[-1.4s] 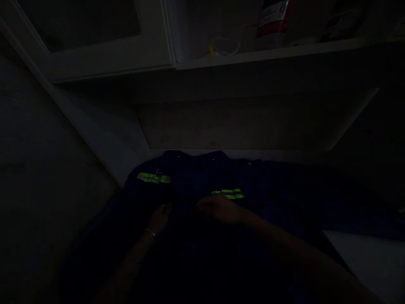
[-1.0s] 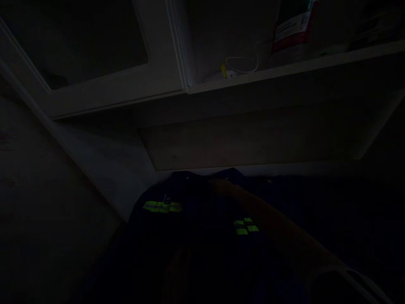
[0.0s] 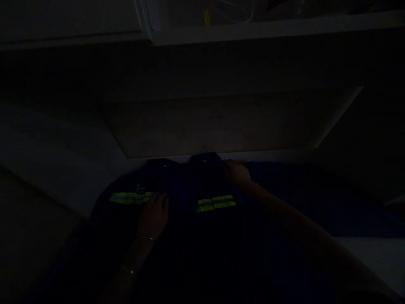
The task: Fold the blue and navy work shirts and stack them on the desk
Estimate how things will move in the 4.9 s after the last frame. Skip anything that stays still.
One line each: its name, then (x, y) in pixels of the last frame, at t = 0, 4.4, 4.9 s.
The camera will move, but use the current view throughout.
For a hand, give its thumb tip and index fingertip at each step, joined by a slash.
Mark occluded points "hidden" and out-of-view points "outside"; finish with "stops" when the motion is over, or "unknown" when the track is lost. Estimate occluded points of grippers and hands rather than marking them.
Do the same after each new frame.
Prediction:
navy work shirt with reflective stripes: (221, 236) (288, 199) (311, 199)
left hand: (166, 200)/(166, 196) (218, 179)/(206, 173) (255, 200)/(241, 191)

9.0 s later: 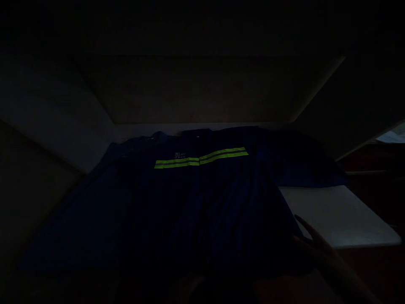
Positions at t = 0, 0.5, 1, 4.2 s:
navy work shirt with reflective stripes: (202, 207) (205, 200) (205, 200) (205, 187)

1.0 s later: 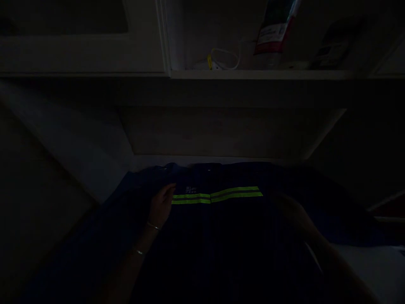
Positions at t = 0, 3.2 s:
navy work shirt with reflective stripes: (218, 241) (219, 231)
left hand: (174, 187)/(175, 183) (185, 203)/(183, 193)
right hand: (276, 201)/(271, 195) (242, 189)/(237, 179)

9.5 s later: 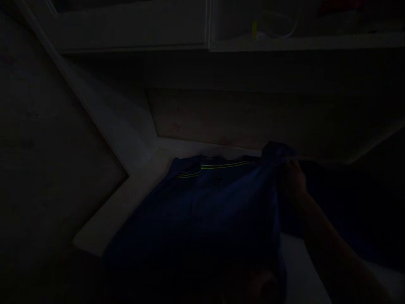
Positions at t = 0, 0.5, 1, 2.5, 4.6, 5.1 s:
blue work shirt with thin stripes: (202, 220) (241, 235) (232, 227) (233, 211) (232, 219) (239, 218)
left hand: (272, 297)/(271, 286) (208, 191)/(206, 182) (174, 177)/(172, 175) (196, 170)/(193, 168) (197, 170)/(196, 163) (208, 182)/(205, 174)

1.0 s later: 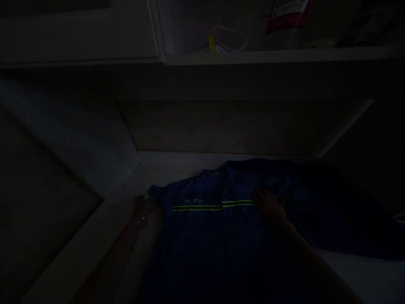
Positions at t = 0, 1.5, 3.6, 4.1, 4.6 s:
blue work shirt with thin stripes: (221, 241) (221, 221) (220, 232) (227, 230) (225, 228)
left hand: (154, 194)/(152, 191) (180, 181)/(177, 179) (179, 183)/(178, 175) (194, 193)/(190, 184) (194, 192)/(191, 184)
right hand: (256, 197)/(252, 191) (250, 171)/(251, 167) unknown

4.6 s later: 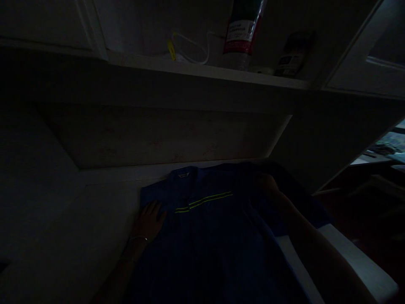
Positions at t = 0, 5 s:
blue work shirt with thin stripes: (202, 245) (190, 212)
left hand: (164, 212)/(161, 203) (142, 205)/(138, 194)
right hand: (253, 175)/(251, 174) (237, 183)/(230, 176)

